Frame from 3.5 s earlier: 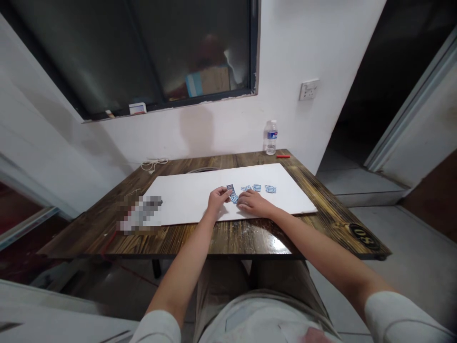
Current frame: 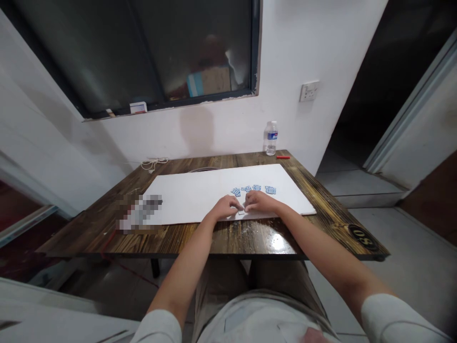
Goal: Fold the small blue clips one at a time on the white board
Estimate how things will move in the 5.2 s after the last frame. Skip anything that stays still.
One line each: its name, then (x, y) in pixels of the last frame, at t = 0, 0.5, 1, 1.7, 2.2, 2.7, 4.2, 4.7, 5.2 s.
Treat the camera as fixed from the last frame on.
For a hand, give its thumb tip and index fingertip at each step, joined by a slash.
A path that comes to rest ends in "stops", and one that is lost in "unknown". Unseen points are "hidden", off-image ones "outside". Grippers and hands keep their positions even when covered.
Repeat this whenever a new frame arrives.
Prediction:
small blue-and-white patterned card: (257, 188) (257, 188) (257, 188) (257, 188) (257, 188) (255, 189) (238, 211) stops
small blue-and-white patterned card: (271, 190) (269, 189) (269, 190) (259, 186) (242, 207) (242, 209) hidden hidden hidden
left hand: (235, 211)/(244, 210) (229, 202)/(236, 200) (229, 202)/(236, 200) (228, 200)/(234, 198) stops
right hand: (243, 211)/(246, 211) (265, 192)/(264, 185) (271, 191)/(269, 193) (260, 183)/(257, 183) (242, 205)/(240, 207) (253, 193)/(252, 183) (239, 212)/(241, 214) (250, 196)/(244, 191) (252, 196)/(251, 197)

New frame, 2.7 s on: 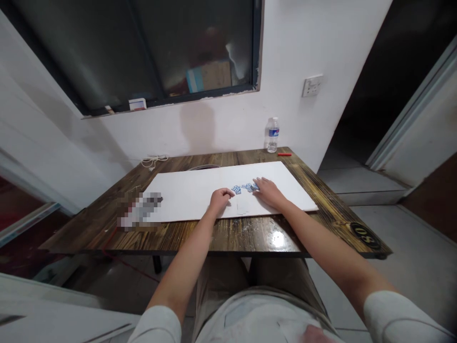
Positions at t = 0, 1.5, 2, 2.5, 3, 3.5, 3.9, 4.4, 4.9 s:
small blue-and-white patterned card: (248, 187) (248, 187) (247, 188) (248, 190) (250, 192) (250, 189) (249, 192) (241, 205) (240, 207)
small blue-and-white patterned card: (256, 187) (238, 209) stops
right hand: (254, 191)/(252, 181) (240, 209)/(241, 212) (251, 193)/(244, 188) (252, 194)/(252, 194) (251, 195)/(246, 194) (255, 193)/(248, 189) (254, 192)/(250, 192) (247, 205)/(242, 205) (246, 198)/(237, 191)

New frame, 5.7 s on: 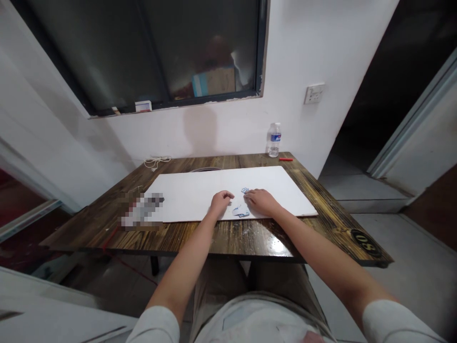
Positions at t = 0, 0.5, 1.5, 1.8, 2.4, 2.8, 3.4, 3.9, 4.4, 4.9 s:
small blue-and-white patterned card: (246, 191) (248, 193) (250, 196) (250, 197) (240, 207) hidden hidden hidden hidden hidden
left hand: (228, 200)/(234, 197) (228, 200)/(234, 198) (228, 200)/(234, 197) (229, 200)/(234, 197) (229, 200)/(234, 197) (228, 200)/(234, 198) (242, 209)/(249, 204) (243, 207)/(242, 205) (251, 212)/(252, 200) (253, 219)/(258, 209)
right hand: (249, 199)/(245, 199) (252, 199)/(243, 196) (254, 197)/(248, 196) (248, 196)/(244, 198) (241, 213)/(241, 213) (243, 221)/(236, 213) (251, 190)/(249, 191) (250, 190)/(251, 195) (255, 187)/(253, 195) (263, 182)/(261, 190)

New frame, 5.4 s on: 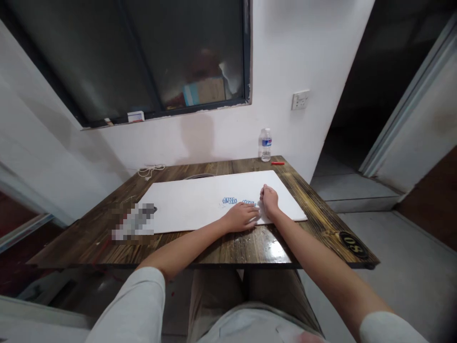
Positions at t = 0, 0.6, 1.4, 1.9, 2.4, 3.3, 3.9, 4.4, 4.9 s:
left hand: (256, 223)/(261, 215) (227, 201)/(230, 199) (230, 193)/(231, 192) (245, 202)/(252, 190) (233, 191)/(232, 187) (249, 183)/(248, 177) (236, 217)/(245, 204) (241, 190)/(243, 182) (220, 203)/(227, 201)

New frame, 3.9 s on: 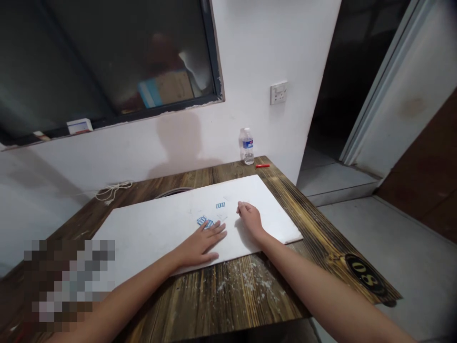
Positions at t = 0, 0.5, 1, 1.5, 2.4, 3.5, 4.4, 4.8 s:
left hand: (219, 255)/(229, 232) (224, 210)/(226, 198) (198, 236)/(207, 230) (226, 209)/(224, 197) (215, 218)/(206, 202) (226, 228)/(231, 215) (222, 226)/(231, 221) (216, 220)/(221, 216)
right hand: (240, 203)/(239, 214) (244, 199)/(243, 210) (242, 201)/(241, 212) (246, 199)/(244, 209) (242, 201)/(242, 212) (240, 202)/(238, 210) (230, 197)/(228, 199) (224, 203)/(222, 205)

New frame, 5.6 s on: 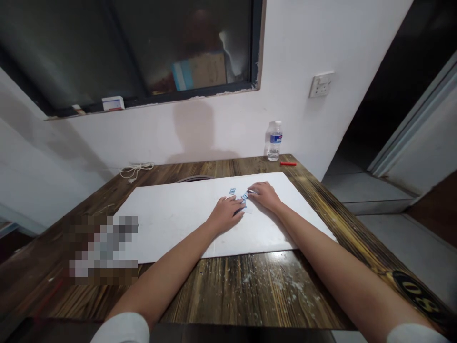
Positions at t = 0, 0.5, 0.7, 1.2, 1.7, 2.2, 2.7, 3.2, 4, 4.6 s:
left hand: (242, 212)/(246, 206) (242, 212)/(245, 215) (241, 214)/(246, 211) (234, 210)/(240, 213) (237, 212)/(246, 211) (236, 214)/(245, 214) (237, 210)/(241, 200) (239, 211)/(241, 198) (240, 209)/(238, 198) (235, 204)/(235, 197)
right hand: (249, 193)/(247, 191) (249, 194)/(248, 194) (245, 201)/(244, 198) (248, 198)/(243, 202) (249, 196)/(246, 199) (245, 199)/(244, 198) (245, 195)/(243, 199) (257, 182)/(253, 187) (252, 187)/(249, 194) (243, 198)/(242, 201)

